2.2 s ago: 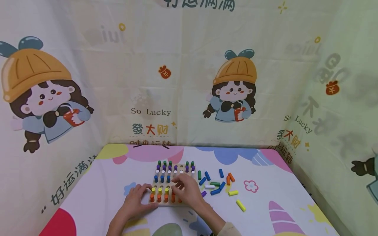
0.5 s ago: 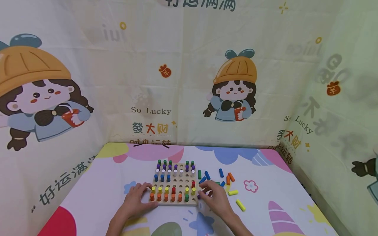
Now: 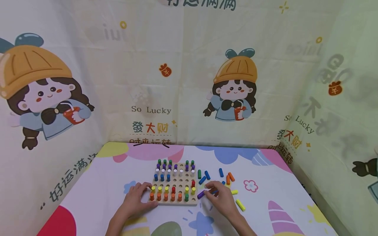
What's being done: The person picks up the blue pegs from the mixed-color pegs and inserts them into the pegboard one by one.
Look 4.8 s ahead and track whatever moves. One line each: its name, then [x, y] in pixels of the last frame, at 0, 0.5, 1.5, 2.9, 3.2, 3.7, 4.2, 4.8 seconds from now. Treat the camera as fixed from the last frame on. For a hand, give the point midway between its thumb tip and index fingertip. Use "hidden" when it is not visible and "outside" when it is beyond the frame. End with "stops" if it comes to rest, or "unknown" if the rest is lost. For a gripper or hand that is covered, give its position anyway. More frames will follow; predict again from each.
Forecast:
blue peg: hidden hidden [215, 191] [213, 189] [212, 187] [207, 183] [202, 180] [196, 175]
right hand: [205, 192] [210, 192] [215, 193] [214, 193] [213, 192] [208, 188] [203, 184] [196, 180]

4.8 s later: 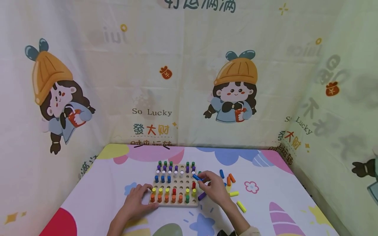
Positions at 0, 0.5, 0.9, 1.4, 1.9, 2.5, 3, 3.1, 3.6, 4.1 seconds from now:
blue peg: [197, 178] [191, 176] [187, 174] [183, 175] [179, 178] [176, 180] stops
right hand: [197, 182] [192, 180] [187, 178] [183, 179] [179, 181] [176, 183] [174, 179] [174, 179] [173, 179] [176, 180]

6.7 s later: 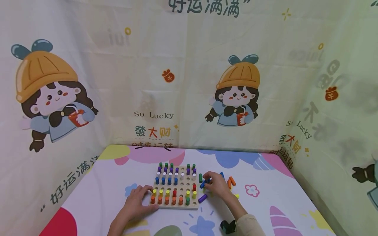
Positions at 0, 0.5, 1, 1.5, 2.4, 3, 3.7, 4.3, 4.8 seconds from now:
blue peg: [203, 184] [202, 185] [202, 185] [202, 183] [196, 181] [190, 181] [186, 181] [184, 183] [183, 182]
right hand: [203, 184] [202, 186] [201, 188] [202, 187] [196, 184] [189, 184] [186, 185] [183, 186] [180, 184]

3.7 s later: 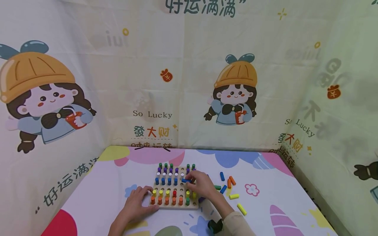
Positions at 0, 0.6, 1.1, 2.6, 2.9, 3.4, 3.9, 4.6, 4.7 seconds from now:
right hand: [185, 185] [182, 186] [179, 184] [190, 185] [194, 183] [201, 182] [206, 182] stops

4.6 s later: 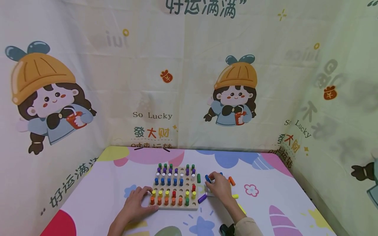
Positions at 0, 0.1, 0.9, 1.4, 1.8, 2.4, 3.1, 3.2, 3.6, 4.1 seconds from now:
blue peg: [207, 179] [207, 179] [208, 179] [207, 178] [207, 178] [204, 179] [198, 179] [196, 179] [193, 181] [190, 183]
right hand: [207, 183] [207, 183] [209, 184] [210, 184] [209, 184] [206, 185] [200, 185] [200, 185] [195, 184] [192, 183]

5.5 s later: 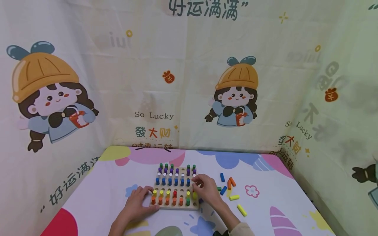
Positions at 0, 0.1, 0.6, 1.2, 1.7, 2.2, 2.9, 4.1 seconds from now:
right hand: [192, 185] [193, 185] [199, 189] [206, 191] [213, 191] [219, 189] [224, 191] [222, 193]

